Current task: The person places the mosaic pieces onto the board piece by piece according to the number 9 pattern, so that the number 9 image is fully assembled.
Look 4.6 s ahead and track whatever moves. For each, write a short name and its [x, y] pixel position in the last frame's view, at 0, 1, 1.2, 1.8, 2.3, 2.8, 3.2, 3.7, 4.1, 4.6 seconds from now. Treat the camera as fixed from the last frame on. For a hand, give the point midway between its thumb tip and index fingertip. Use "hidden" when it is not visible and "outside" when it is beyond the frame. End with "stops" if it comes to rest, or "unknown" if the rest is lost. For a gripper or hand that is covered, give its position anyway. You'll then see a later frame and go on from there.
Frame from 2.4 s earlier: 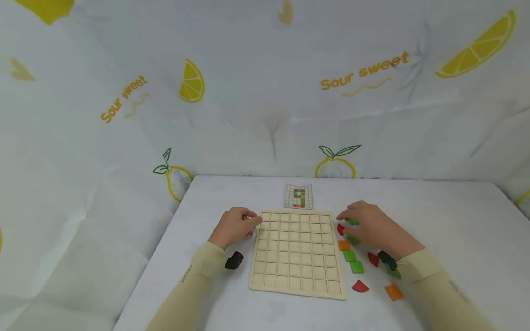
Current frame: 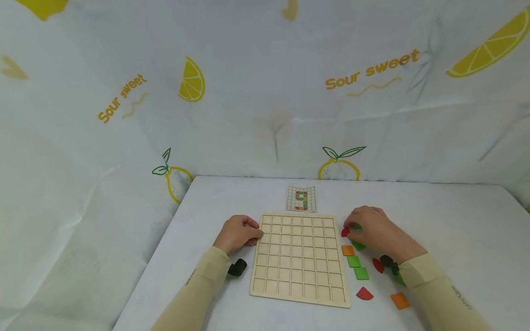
red quarter-circle tile: [345, 232] [294, 223] [287, 225] stops
right hand: [353, 236] [301, 227] [294, 229] [294, 232] [294, 231] [293, 231] [294, 231] [327, 225] [360, 227] [367, 225]

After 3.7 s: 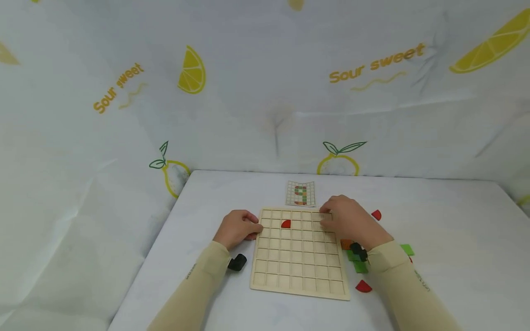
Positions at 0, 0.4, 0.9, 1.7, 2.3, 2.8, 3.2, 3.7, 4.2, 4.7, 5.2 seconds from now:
green square tile: [357, 219] [357, 219] [358, 218] [357, 217] [341, 218] [312, 216] [298, 222] stops
right hand: [327, 220] [359, 223] [366, 221] [365, 221] [349, 220] [318, 218] [305, 224] [304, 224] [303, 225] [303, 226] [307, 224]

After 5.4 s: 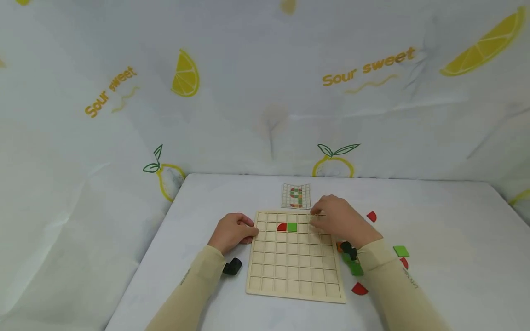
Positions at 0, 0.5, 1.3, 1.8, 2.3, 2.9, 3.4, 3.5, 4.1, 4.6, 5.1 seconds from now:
red quarter-circle tile: [372, 216] [372, 214] [372, 214] [368, 215] [343, 216] [311, 220] [302, 226] stops
right hand: [318, 220] [375, 217] [380, 220] [377, 221] [349, 220] [317, 224] [309, 227] stops

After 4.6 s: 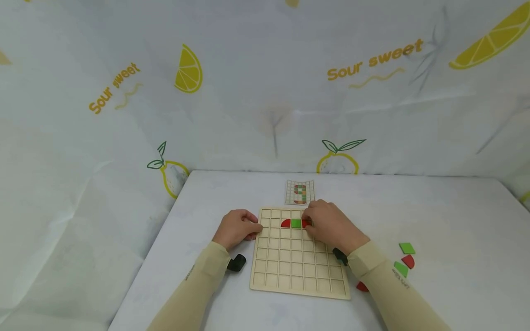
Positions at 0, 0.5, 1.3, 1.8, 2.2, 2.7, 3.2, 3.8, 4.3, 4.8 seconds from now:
green square tile: [407, 248] [407, 248] [407, 248] [407, 248] [407, 248] [407, 246] [404, 242] [371, 225] [312, 220] [287, 230]
right hand: [313, 226] [313, 225] [312, 226] [335, 224] [403, 245] [417, 253] [414, 248] [377, 231] [318, 224] [294, 233]

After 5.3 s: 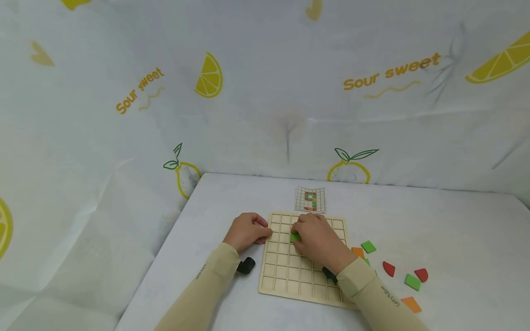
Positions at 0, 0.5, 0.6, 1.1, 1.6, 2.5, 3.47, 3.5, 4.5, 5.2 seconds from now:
green square tile: [369, 246] [369, 246] [369, 246] [369, 246] [369, 246] [369, 246] [365, 238] [363, 237] [321, 238] [318, 240]
right hand: [299, 239] [300, 240] [300, 240] [300, 240] [305, 238] [376, 249] [375, 243] [374, 242] [329, 242] [329, 244]

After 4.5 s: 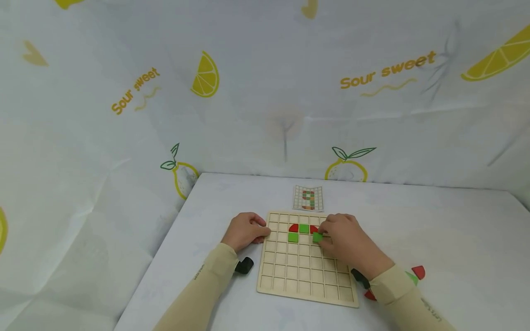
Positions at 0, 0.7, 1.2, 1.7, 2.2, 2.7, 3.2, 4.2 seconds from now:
right hand: [327, 241] [326, 243] [326, 242] [325, 242] [326, 242] [350, 246] [402, 265] [394, 266]

